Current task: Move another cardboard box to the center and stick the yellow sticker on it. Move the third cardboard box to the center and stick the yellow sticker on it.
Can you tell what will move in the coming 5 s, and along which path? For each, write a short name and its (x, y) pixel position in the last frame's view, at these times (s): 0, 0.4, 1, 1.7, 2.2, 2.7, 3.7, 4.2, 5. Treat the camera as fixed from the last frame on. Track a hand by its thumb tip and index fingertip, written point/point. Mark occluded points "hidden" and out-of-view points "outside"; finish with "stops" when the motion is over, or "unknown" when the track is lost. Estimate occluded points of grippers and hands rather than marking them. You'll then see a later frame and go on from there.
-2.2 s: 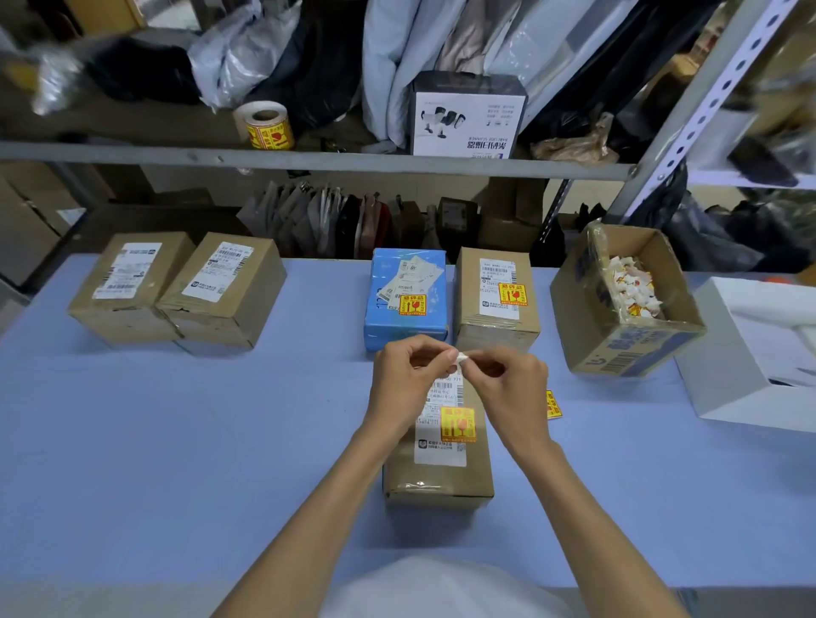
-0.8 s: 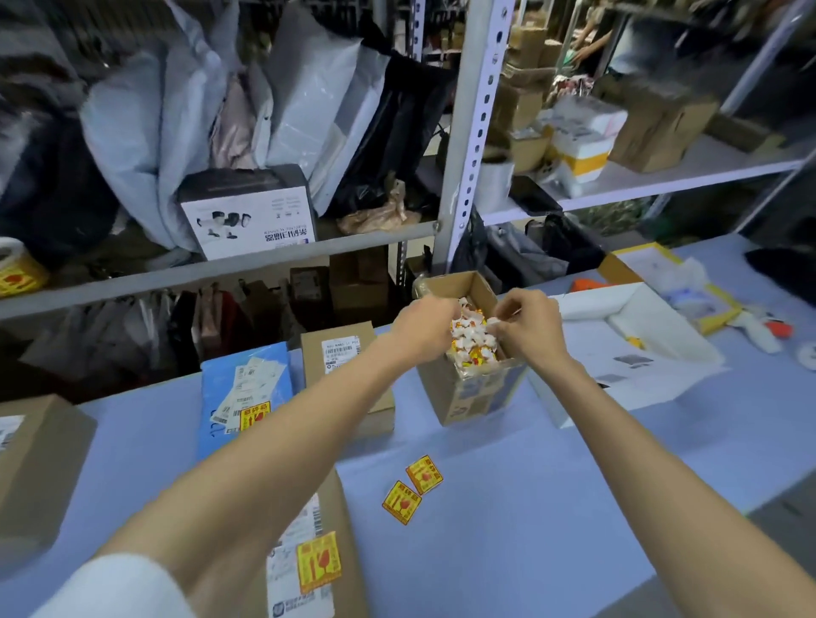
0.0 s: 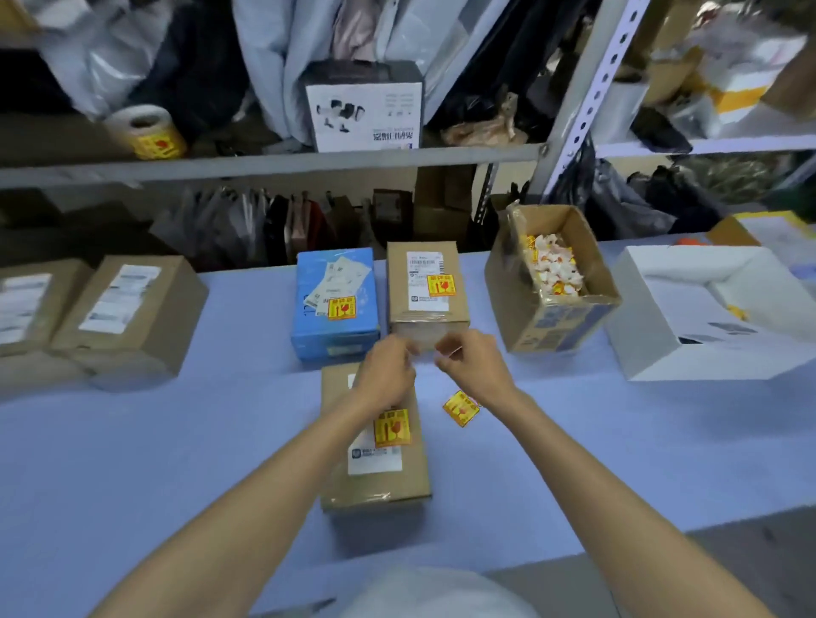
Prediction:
cardboard box with shipping label: (375, 441) (376, 435) (276, 447) (226, 342) (240, 302) stops
cardboard box with shipping label: (131, 315) (131, 315) (131, 315) (131, 315) (131, 315) (131, 315) (134, 380) (184, 448) (343, 426)
left hand: (403, 367)/(418, 355) (359, 418)/(328, 396) (254, 461)/(214, 430) (191, 354)/(181, 332) (218, 320)/(202, 293) (212, 320)/(193, 295) (117, 371)/(69, 361) (144, 477)/(123, 441) (319, 441)/(291, 390)
right hand: (439, 359)/(439, 353) (392, 425)/(404, 397) (277, 465)/(295, 414) (235, 346)/(248, 331) (247, 314)/(261, 284) (248, 320)/(258, 293) (116, 387)/(156, 352) (165, 473)/(210, 403) (358, 427)/(381, 381)

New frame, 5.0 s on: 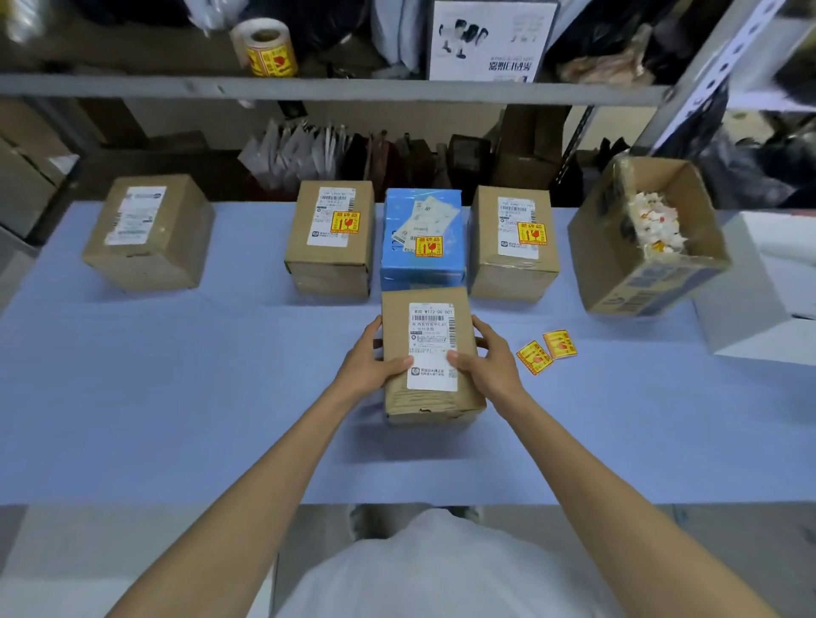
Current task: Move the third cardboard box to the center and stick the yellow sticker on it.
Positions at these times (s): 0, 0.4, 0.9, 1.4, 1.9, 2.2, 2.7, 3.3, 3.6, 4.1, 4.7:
yellow fragile sticker: (534, 357) (534, 357) (534, 357) (529, 359) (519, 369) (521, 369) (471, 310) (456, 325) (461, 324) (470, 317) (470, 319)
left hand: (415, 361)/(387, 313) (418, 356)/(392, 311) (413, 356)/(385, 311) (427, 331)/(392, 298) (423, 332)/(389, 298) (422, 331)/(389, 297) (456, 296)/(445, 276) (437, 315)/(442, 319) (437, 314)/(442, 317) (446, 322)/(451, 327) (449, 323)/(452, 326)
right hand: (449, 355)/(470, 317) (457, 355)/(472, 323) (455, 351)/(471, 315) (533, 376)/(535, 358) (520, 379)/(537, 362) (521, 378)/(534, 362) (459, 318)/(470, 309) (462, 317)/(462, 316) (465, 318)/(465, 313) (469, 307)/(470, 300) (470, 310)/(471, 303)

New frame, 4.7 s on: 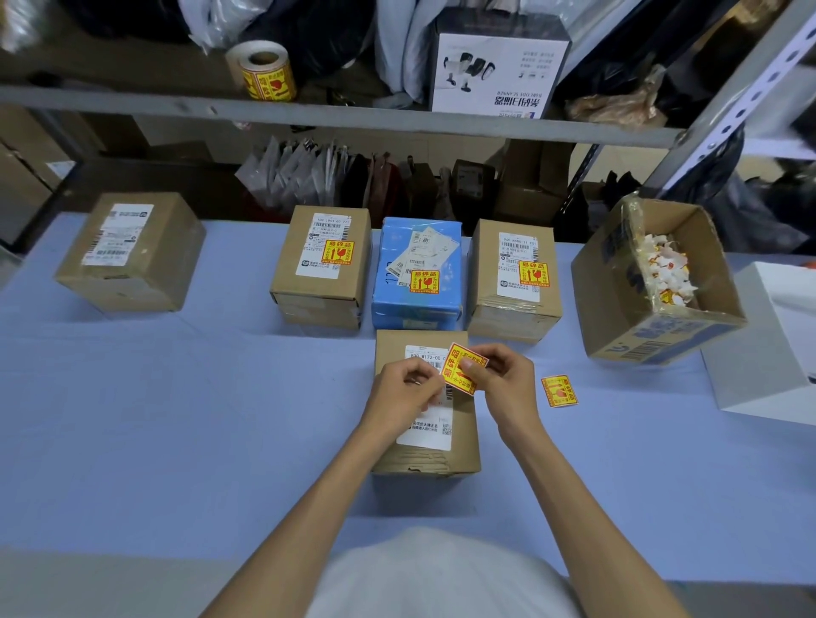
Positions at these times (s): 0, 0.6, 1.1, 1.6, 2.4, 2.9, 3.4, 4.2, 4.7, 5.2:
yellow fragile sticker: (464, 368) (456, 364) (444, 368) (443, 370) (444, 372) (447, 369) (445, 368) (445, 359) stops
white sticker backing paper: hidden hidden hidden hidden hidden hidden (436, 360) (406, 354) (403, 364) (402, 365)
left hand: (441, 374)/(444, 378) (438, 368)/(443, 372) (435, 366)/(442, 368) (435, 364)/(442, 369) (439, 366)/(444, 370) (447, 358)/(433, 376) (445, 365)/(432, 362) (403, 348)/(406, 342) (393, 340)/(415, 365) (397, 367)/(416, 355)
right hand: (464, 360)/(465, 352) (461, 356)/(464, 345) (452, 361)/(446, 355) (446, 364)/(440, 361) (447, 363)/(441, 364) (451, 361)/(442, 366) (452, 361)/(445, 366) (468, 352)/(460, 356) stops

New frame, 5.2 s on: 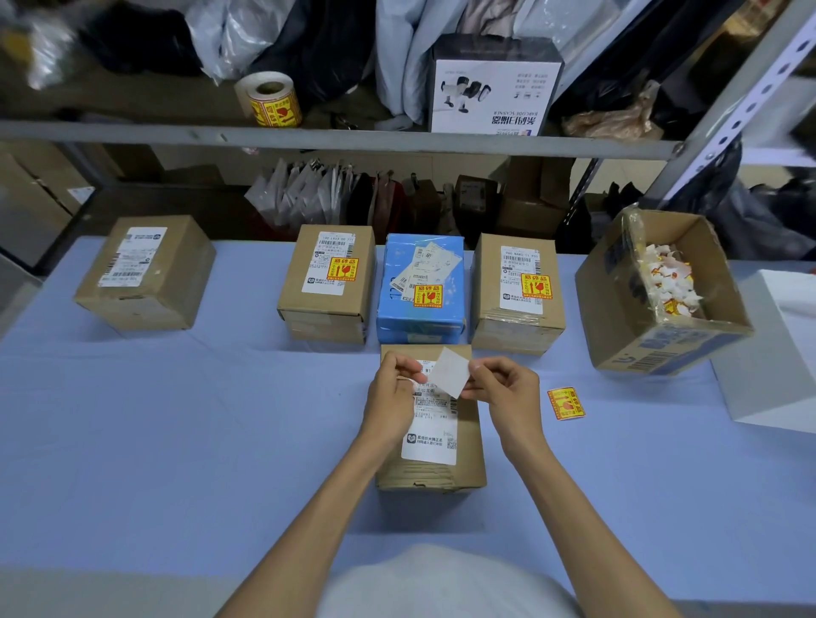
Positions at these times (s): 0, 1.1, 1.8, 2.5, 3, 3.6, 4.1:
yellow fragile sticker: (449, 372) (445, 377) (442, 378) (451, 415) (450, 422) stops
left hand: (401, 381)/(419, 370) (452, 383)/(441, 376) (432, 373)/(436, 381) (434, 410)/(432, 414) (427, 422)/(430, 434) (441, 418)/(420, 417) (434, 420)/(429, 405)
right hand: (473, 364)/(466, 368) (456, 371)/(453, 375) (460, 378)/(461, 380) (465, 409)/(468, 422) (468, 419)/(469, 428) (462, 417)/(489, 421) (470, 420)/(457, 406)

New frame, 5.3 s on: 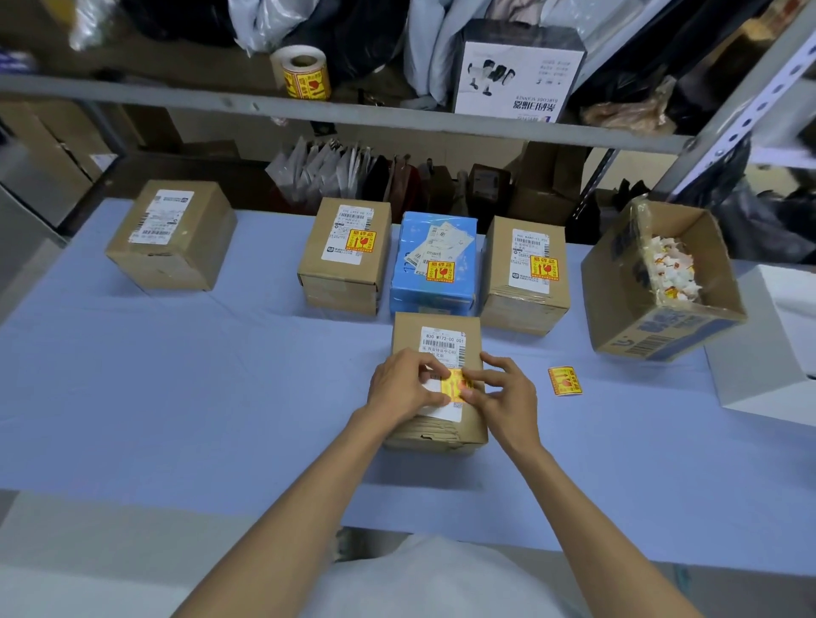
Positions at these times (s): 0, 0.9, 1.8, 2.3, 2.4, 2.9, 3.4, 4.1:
white sticker backing paper: hidden (456, 323) (482, 293) (497, 290) (499, 290) (540, 291) hidden hidden
left hand: (452, 398)/(448, 375) (453, 314)/(458, 312) (484, 297)/(484, 286) (490, 292)/(493, 290) (495, 289)/(500, 285) (537, 293)/(542, 288) (616, 271)/(616, 264) (673, 255)/(669, 251)
right hand: (461, 390)/(462, 369) (460, 323)/(456, 312) (483, 289)/(493, 283) (495, 297)/(501, 280) (499, 294)/(499, 284) (543, 292)/(542, 302) (635, 277)/(640, 274) (726, 259)/(714, 246)

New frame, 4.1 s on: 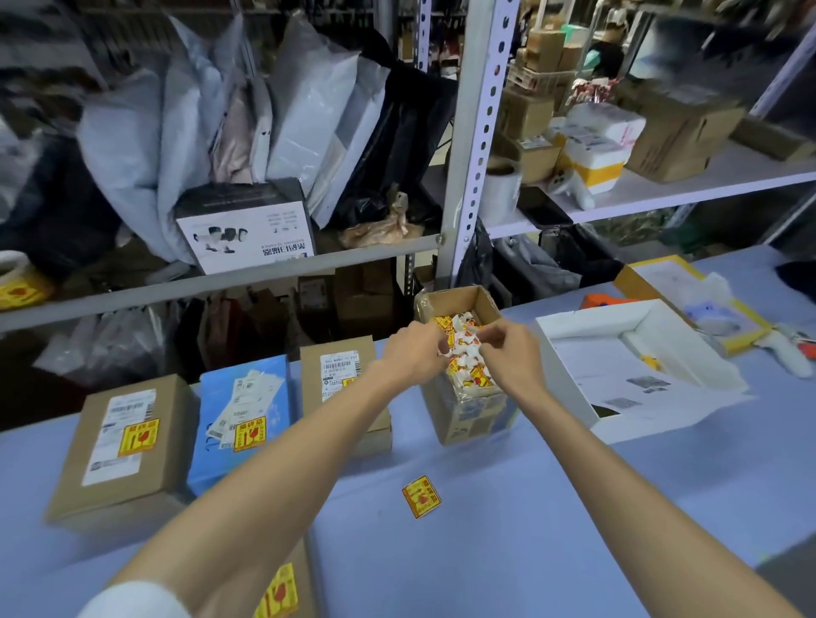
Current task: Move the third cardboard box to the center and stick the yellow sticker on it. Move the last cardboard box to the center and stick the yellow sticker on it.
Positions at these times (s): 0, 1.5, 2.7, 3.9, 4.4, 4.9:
cardboard box with shipping label: (270, 586) outside outside (1, 484) (10, 480) (10, 480)
yellow fragile sticker: (277, 594) outside outside outside outside outside
left hand: (446, 356)/(444, 350) outside outside outside outside outside
right hand: (487, 347)/(475, 337) outside/(159, 591) outside outside outside outside

